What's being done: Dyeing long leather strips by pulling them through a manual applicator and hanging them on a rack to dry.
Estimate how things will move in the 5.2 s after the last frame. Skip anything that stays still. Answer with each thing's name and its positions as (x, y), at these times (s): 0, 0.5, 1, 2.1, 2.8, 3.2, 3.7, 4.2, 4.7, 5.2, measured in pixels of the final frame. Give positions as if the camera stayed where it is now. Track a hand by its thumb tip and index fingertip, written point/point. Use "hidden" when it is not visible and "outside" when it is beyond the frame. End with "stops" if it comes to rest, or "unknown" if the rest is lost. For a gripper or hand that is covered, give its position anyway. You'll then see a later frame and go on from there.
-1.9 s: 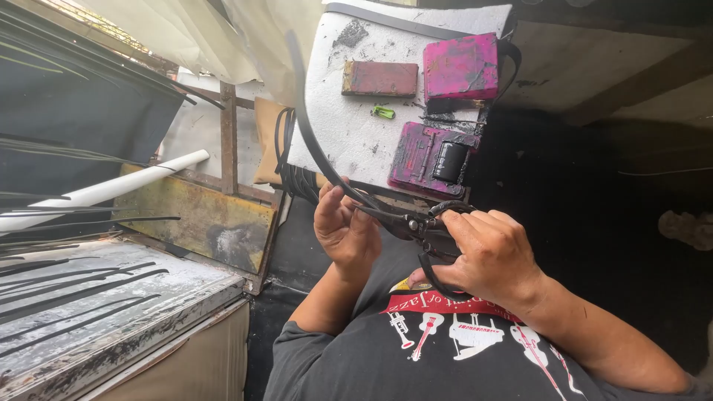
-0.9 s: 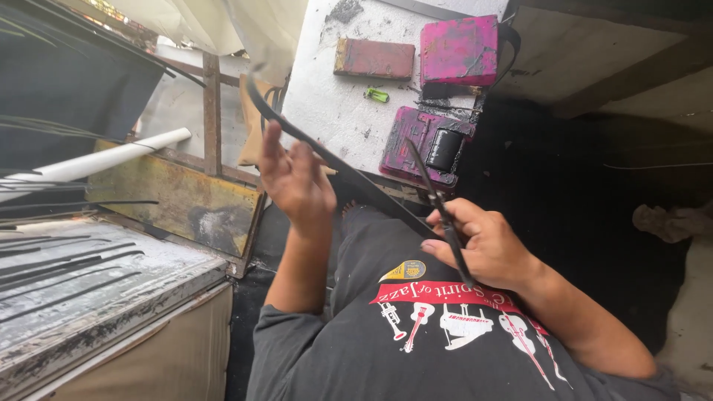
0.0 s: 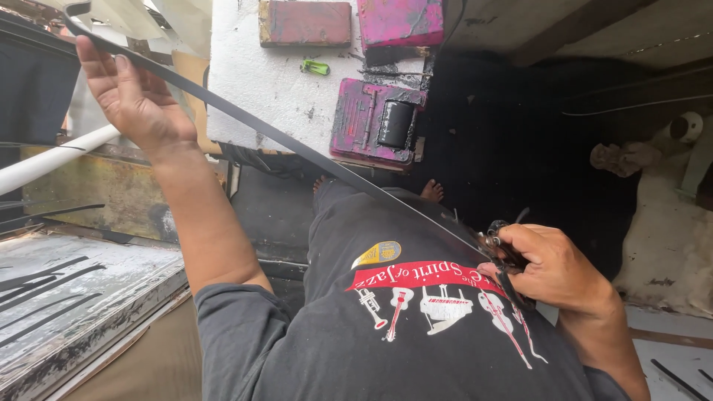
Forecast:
long black leather strip: (278, 136) (285, 126) (260, 118) (264, 141) (264, 141) (261, 141) (260, 145) (259, 143) (264, 158) (269, 144)
large black scissors: (498, 247) (469, 245) (448, 246) (429, 235) (428, 232) (428, 230) (423, 230) (419, 230) (433, 217) (446, 207)
left hand: (126, 58)/(83, 40) (210, 130)/(231, 146) (383, 211)/(387, 196) (371, 225)/(346, 178) (373, 223)/(348, 176) (373, 223)/(346, 175) (372, 227)/(348, 179) (375, 228)/(346, 179) (333, 194)/(288, 148) (289, 177)/(282, 136)
right hand: (479, 267)/(517, 263) (461, 262)/(475, 249) (438, 264)/(451, 247) (427, 282)/(454, 234) (424, 277)/(451, 227) (426, 274)/(454, 231) (419, 288)/(458, 231) (418, 287)/(454, 231) (421, 250)/(420, 226) (441, 234)/(447, 218)

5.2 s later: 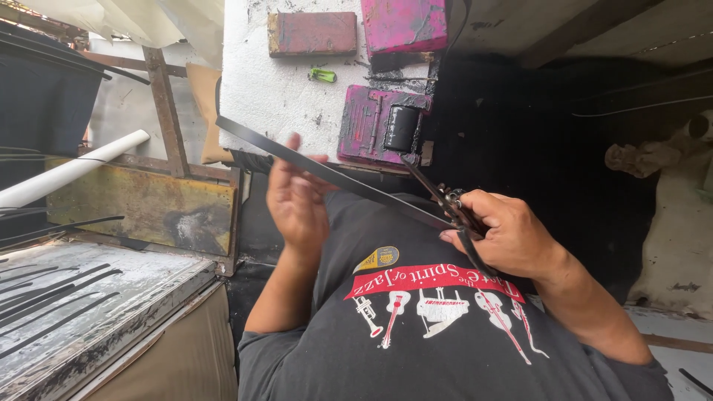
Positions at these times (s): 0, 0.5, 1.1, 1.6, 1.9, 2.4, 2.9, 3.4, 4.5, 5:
long black leather strip: (276, 149) (266, 145) (265, 144) (272, 170) (275, 178) (274, 178) (273, 180) (274, 180) (283, 194) (288, 193)
large black scissors: (452, 208) (427, 210) (426, 212) (419, 221) (419, 229) (419, 232) (419, 229) (414, 229) (402, 216) (404, 216)
left hand: (296, 181)/(289, 141) (342, 187)/(299, 147) (347, 208)/(297, 170) (342, 219)/(278, 180) (343, 223)/(278, 190) (340, 222)/(277, 194) (341, 221)/(278, 192) (343, 224)/(282, 195) (329, 215)/(291, 203) (322, 213)/(296, 203)
right hand: (448, 235)/(453, 219) (426, 235)/(428, 222) (412, 244)/(419, 222) (431, 240)/(429, 212) (427, 249)/(435, 220) (428, 248)/(443, 231) (430, 242)/(445, 233) (423, 243)/(438, 229) (413, 233)/(427, 217) (417, 227)/(434, 220)

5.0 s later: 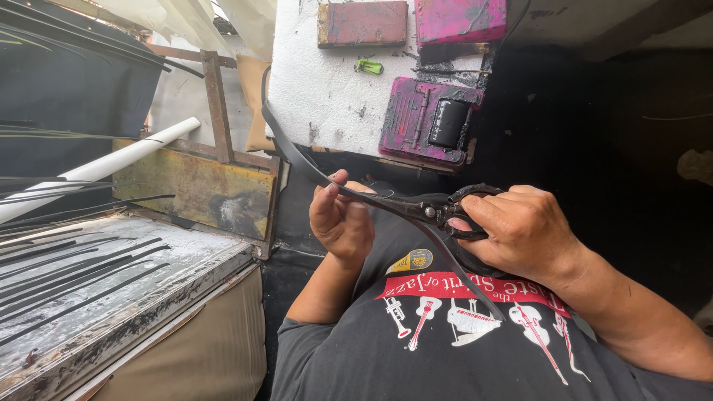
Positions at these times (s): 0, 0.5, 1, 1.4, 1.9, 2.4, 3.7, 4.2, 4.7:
long black leather strip: (325, 182) (324, 187) (327, 186) (330, 189) (336, 200) (341, 206) (336, 217) (338, 213) (337, 206)
large black scissors: (441, 213) (432, 209) (429, 209) (432, 211) (420, 216) (425, 221) (422, 226) (418, 226) (418, 220)
left hand: (357, 204)/(332, 192) (354, 202)/(320, 192) (358, 203)/(326, 193) (342, 198)/(327, 196) (353, 211)/(322, 203) (348, 216)/(328, 210) (350, 223)/(301, 211) (346, 222)/(317, 213) (344, 215)/(316, 210)
right hand: (455, 225)/(473, 219) (440, 227)/(459, 207) (439, 221)/(464, 215) (444, 218)/(465, 219) (429, 229)/(453, 217) (441, 229)/(462, 228) (441, 231)/(461, 235) (425, 238)/(452, 229) (426, 232)/(451, 221)

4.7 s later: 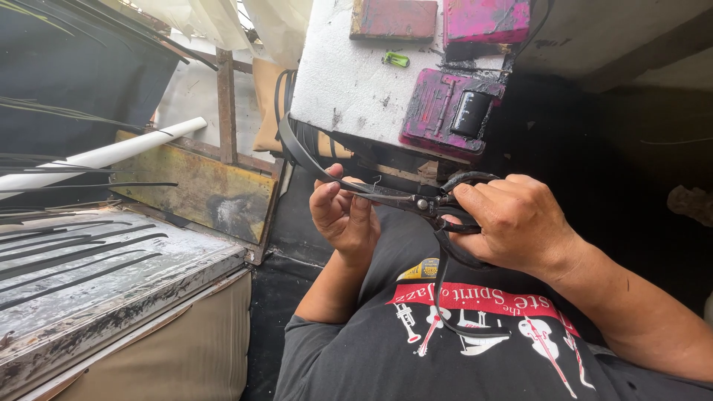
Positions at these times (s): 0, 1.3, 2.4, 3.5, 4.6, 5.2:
long black leather strip: (356, 187) (365, 180) (378, 157) (362, 152) (326, 178) (332, 175)
large black scissors: (435, 206) (449, 189) (536, 204) (580, 253) (434, 206) (439, 208)
left hand: (362, 198)/(336, 189) (365, 188)/(335, 171) (315, 133)/(287, 113) (282, 107)/(247, 79) (361, 205)/(324, 188) (370, 205)/(333, 186)
right hand: (443, 218)/(467, 209) (458, 206)/(471, 201) (506, 244)/(511, 227) (541, 288)/(549, 279) (439, 222)/(457, 203) (453, 217)/(465, 212)

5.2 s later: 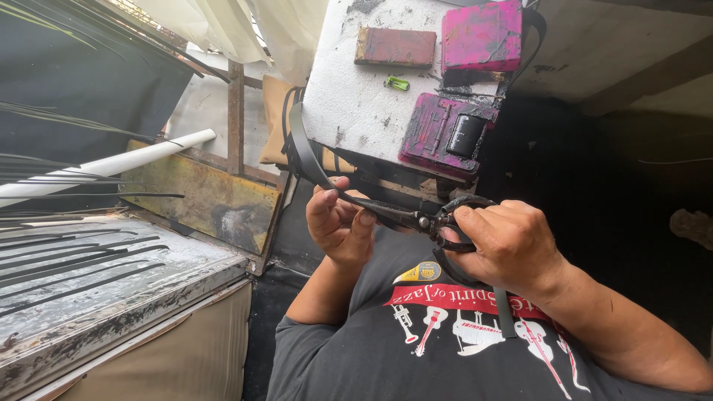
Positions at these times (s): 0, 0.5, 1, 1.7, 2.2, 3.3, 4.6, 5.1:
long black leather strip: (332, 188) (337, 186) (340, 150) (366, 135) (361, 134) (344, 149) (341, 159) (340, 156)
large black scissors: (435, 223) (450, 209) (480, 214) (544, 231) (529, 236) (509, 233) (495, 242) (482, 237)
left hand: (368, 218)/(333, 199) (363, 212)/(327, 186) (296, 131)/(257, 107) (283, 88)/(256, 60) (298, 93)/(280, 95) (427, 226)/(418, 206) (426, 231)/(414, 207) (428, 234)/(416, 201)
right hand: (448, 231)/(460, 227) (428, 225)/(432, 204) (475, 241)/(478, 229) (524, 270)/(543, 253) (508, 266)/(534, 254) (519, 255)/(532, 241) (508, 249)/(533, 256) (498, 246)/(521, 249)

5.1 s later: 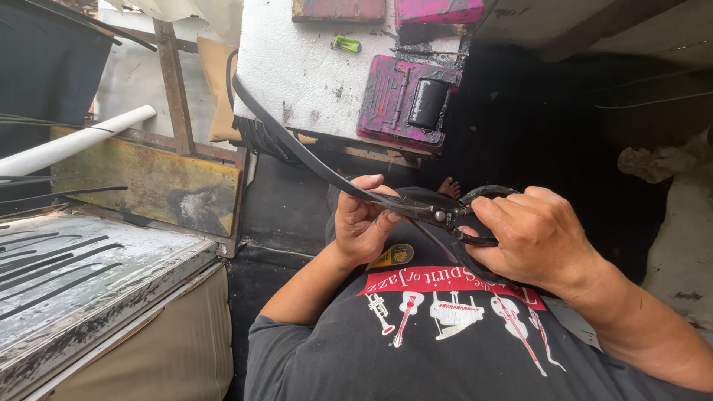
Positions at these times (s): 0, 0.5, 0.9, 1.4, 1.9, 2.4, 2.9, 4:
long black leather strip: (287, 138) (287, 133) (283, 139) (282, 137) (280, 136) (273, 152) (263, 157) (175, 163)
large black scissors: (451, 217) (452, 212) (444, 210) (441, 209) (449, 190) outside outside outside
left hand: (395, 214)/(379, 182) (398, 217)/(378, 173) (398, 215)/(375, 170) (399, 214)/(377, 168) (395, 215)/(365, 158) (378, 208)/(352, 160) (351, 185)/(323, 141) (11, 171)/(29, 145)
right hand: (468, 220)/(491, 221) (472, 221)/(488, 213) (464, 216)/(484, 217) (460, 212)/(482, 216) (457, 204)/(475, 186) outside (394, 188)/(398, 189) (520, 216)/(530, 223)

